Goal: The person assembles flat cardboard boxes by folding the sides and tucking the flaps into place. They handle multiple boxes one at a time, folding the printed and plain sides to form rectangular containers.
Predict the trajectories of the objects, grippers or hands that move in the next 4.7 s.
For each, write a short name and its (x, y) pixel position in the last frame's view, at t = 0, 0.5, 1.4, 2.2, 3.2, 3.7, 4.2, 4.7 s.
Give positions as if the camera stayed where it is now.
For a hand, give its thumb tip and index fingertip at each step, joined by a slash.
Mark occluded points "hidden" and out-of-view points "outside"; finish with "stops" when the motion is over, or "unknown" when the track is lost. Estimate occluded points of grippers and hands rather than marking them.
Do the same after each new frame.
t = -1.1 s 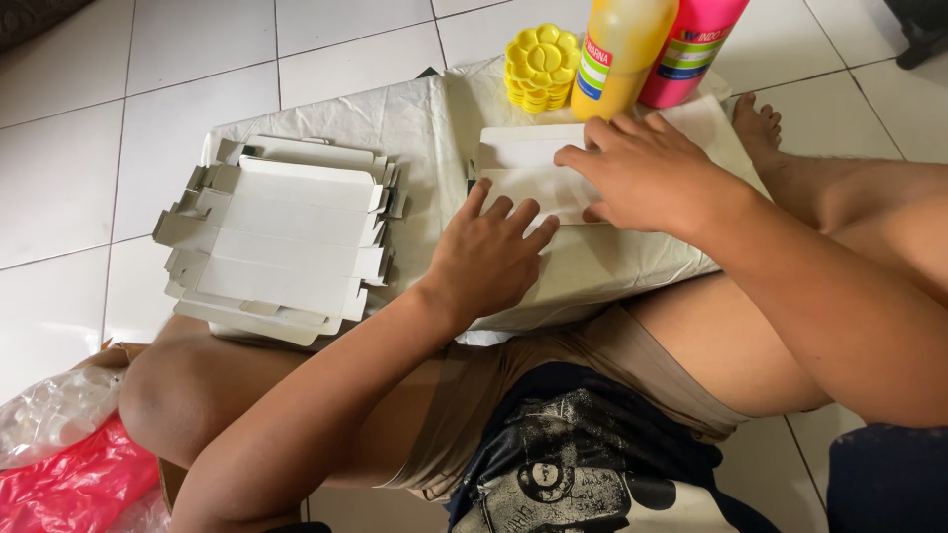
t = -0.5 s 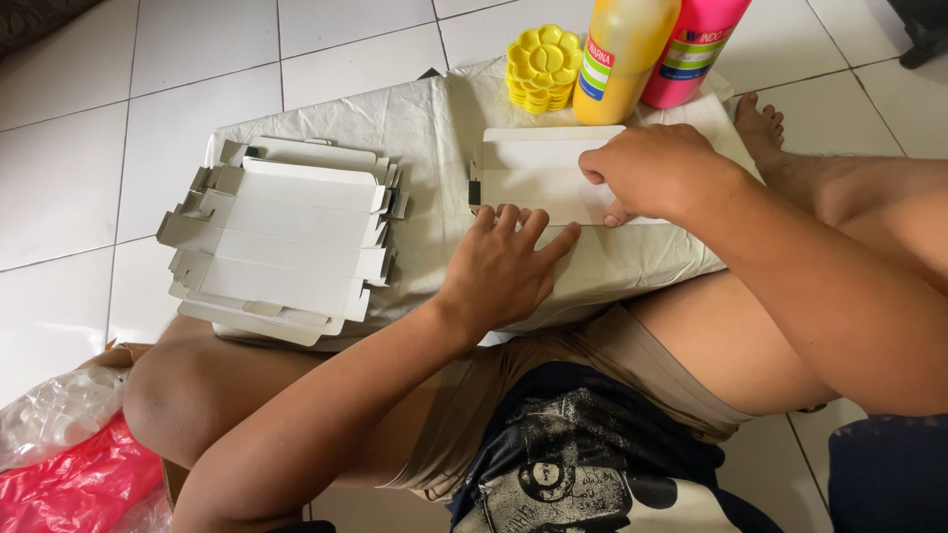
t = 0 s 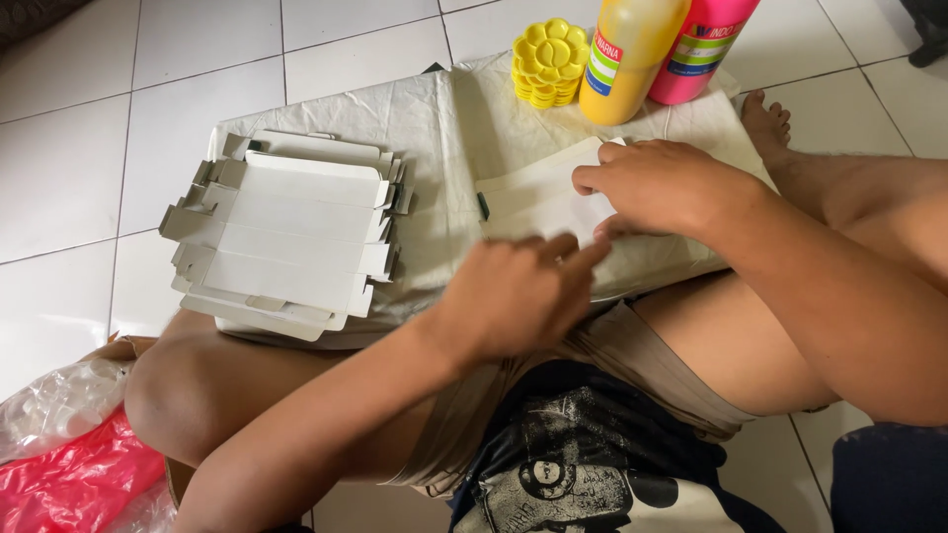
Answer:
printed cardboard box blank: (563, 200) (561, 239) (558, 238) (499, 160) (549, 202) (557, 215) (556, 232) (556, 235)
left hand: (576, 277)/(599, 244) (526, 243)/(528, 180) (562, 259)/(570, 192) (438, 119)/(443, 94) (514, 158)/(475, 173) (502, 170)/(493, 166) (519, 183)/(505, 173) (538, 219)/(527, 205)
right hand: (602, 237)/(594, 196) (614, 255)/(591, 216) (569, 225)/(564, 179) (522, 194)/(524, 133) (592, 188)/(619, 185) (618, 170)/(676, 175) (583, 227)/(569, 173) (583, 220)/(575, 192)

